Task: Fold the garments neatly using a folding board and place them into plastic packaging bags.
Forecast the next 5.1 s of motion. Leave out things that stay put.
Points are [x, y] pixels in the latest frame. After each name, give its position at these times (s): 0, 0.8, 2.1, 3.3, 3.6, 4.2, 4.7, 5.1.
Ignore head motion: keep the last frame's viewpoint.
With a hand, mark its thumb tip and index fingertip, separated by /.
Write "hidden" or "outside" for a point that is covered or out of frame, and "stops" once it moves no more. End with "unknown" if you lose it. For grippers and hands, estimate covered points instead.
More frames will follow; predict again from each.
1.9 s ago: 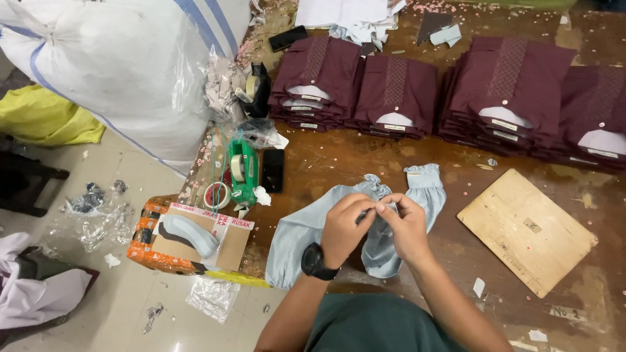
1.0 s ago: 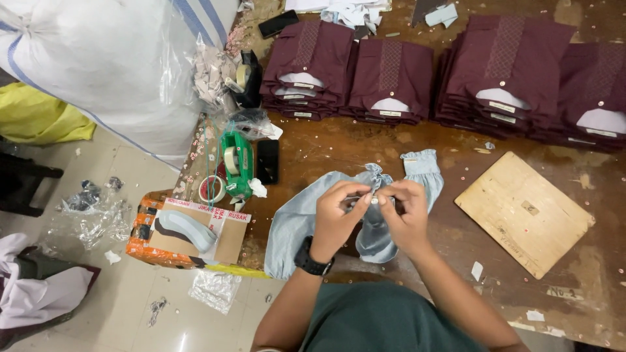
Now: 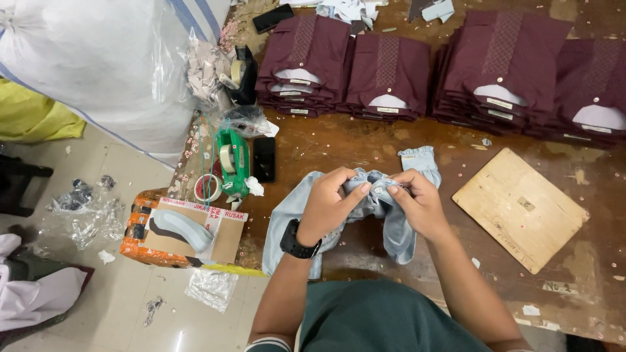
light blue floral blouse: [364, 207] [362, 186] [388, 152] [411, 188] [437, 204] outside [579, 263] [447, 220]
left hand: [368, 184]/[361, 180] [327, 150]/[319, 139] [269, 135]/[271, 127] [298, 135]/[306, 137] [345, 151]/[338, 145] outside [429, 299]/[428, 293] [324, 270]/[313, 264]
right hand: [391, 186]/[390, 185] [437, 151]/[438, 144] [516, 153]/[508, 147] [530, 217]/[530, 202] [589, 263]/[588, 256] unknown

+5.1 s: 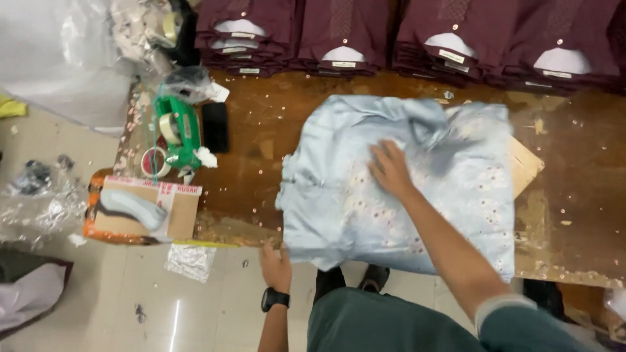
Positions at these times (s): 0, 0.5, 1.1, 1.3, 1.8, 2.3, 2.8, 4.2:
light blue floral blouse: [401, 186] [385, 188] [386, 169] [388, 164] [407, 169] [381, 173] [381, 173] [408, 187]
wooden folding board: [523, 164] [523, 164] [523, 164] [523, 164] [530, 152] [523, 124] [302, 177] [293, 167]
left hand: [283, 244]/[273, 238] [315, 169]/[313, 152] [314, 159]/[307, 142] [325, 164]/[316, 148] [351, 206]/[344, 190] [302, 211]/[293, 201] [253, 202]/[246, 190] [293, 237]/[269, 217]
right hand: [371, 163]/[372, 145] [429, 194]/[444, 182] [440, 200]/[456, 187] [488, 180]/[495, 174] [536, 161]/[552, 167] [552, 139]/[560, 132] [330, 141]/[330, 132] [502, 250]/[504, 253]

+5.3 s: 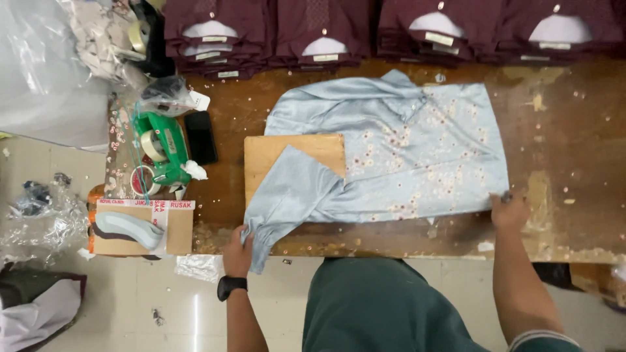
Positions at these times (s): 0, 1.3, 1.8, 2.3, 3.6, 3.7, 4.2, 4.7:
light blue floral blouse: [381, 156] [393, 143] [389, 130] [389, 142] [385, 173] stops
left hand: [250, 235]/[246, 227] [328, 187]/[327, 179] [290, 118]/[286, 114] [291, 145]/[283, 138] [337, 181]/[333, 181] [332, 186]/[330, 185] [347, 209]/[344, 190] [346, 203]/[342, 190]
right hand: [493, 194]/[508, 195] [429, 147]/[408, 141] [468, 112]/[462, 98] [472, 116]/[477, 116] [408, 215]/[396, 196] [406, 214]/[402, 208] [388, 188]/[398, 165] [400, 166]/[399, 158]

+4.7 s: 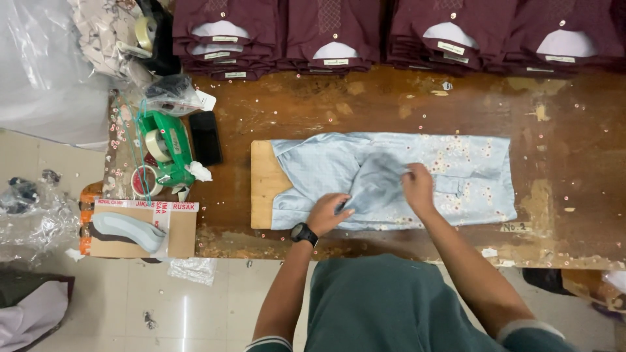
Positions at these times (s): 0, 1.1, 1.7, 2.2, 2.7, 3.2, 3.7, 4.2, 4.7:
light blue floral blouse: [389, 181] [385, 181] [394, 178] [393, 175] [379, 179] [380, 181] [345, 178] [310, 179] [306, 185]
left hand: [354, 210]/[350, 196] [300, 199]/[293, 183] [347, 195]/[343, 190] [501, 232]/[496, 212] [468, 226]/[462, 225] [481, 231]/[465, 223] [415, 215]/[419, 224] [280, 224]/[288, 226] [275, 220]/[273, 227]
right hand: [407, 174]/[407, 166] [348, 188]/[348, 186] [408, 166]/[410, 150] [529, 149]/[536, 139] [465, 141]/[464, 132] [480, 186]/[469, 185] [402, 177]/[414, 175] [264, 186]/[258, 179] [293, 152]/[297, 146]

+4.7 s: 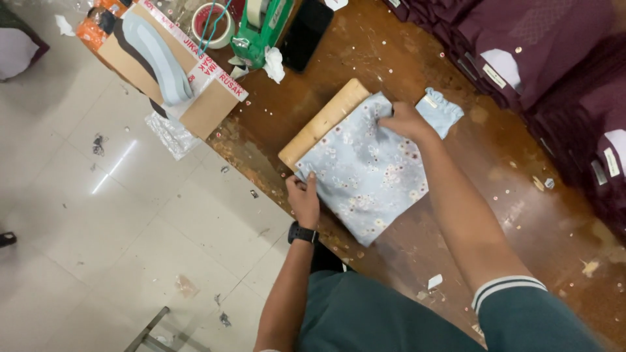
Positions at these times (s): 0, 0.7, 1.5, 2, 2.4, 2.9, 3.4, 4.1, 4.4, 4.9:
light blue floral blouse: [364, 168] [377, 183] [381, 185] [383, 183] [383, 185] [381, 177] [375, 175] [442, 228] stops
wooden folding board: [323, 123] [402, 247] [399, 242] [404, 253] [411, 261] [490, 294] [536, 252] stops
left hand: [310, 176]/[300, 179] [348, 254]/[356, 247] [345, 235]/[332, 228] [350, 228]/[347, 227] [349, 227]/[347, 231] [342, 210]/[339, 212] [338, 205]/[333, 205] [426, 251]/[431, 239] outside outside
right hand: [381, 128]/[385, 124] [455, 222]/[449, 216] [449, 263]/[440, 265] [428, 286]/[422, 285] [432, 292]/[431, 308] outside [427, 218]/[430, 220] [454, 319]/[461, 312] outside outside

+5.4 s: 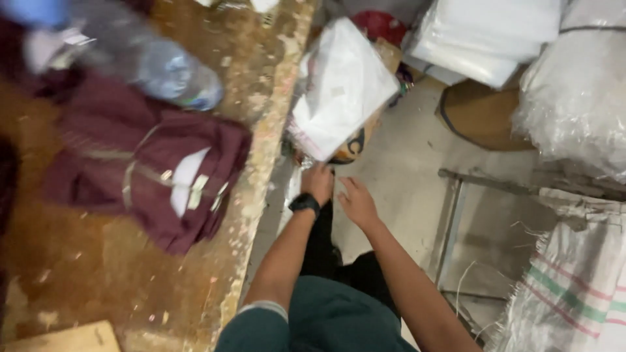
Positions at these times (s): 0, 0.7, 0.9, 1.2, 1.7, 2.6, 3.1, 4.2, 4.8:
clear plastic packaging bag: hidden hidden hidden [345, 205] outside outside outside outside outside
left hand: [332, 175]/[331, 168] [319, 119]/[318, 115] [304, 125]/[303, 133] [349, 199]/[352, 198] [273, 335]/[282, 317] outside outside outside outside
right hand: [340, 192]/[340, 178] [346, 151]/[346, 143] [346, 161]/[345, 155] [361, 172]/[342, 180] outside/[277, 339] outside outside outside outside

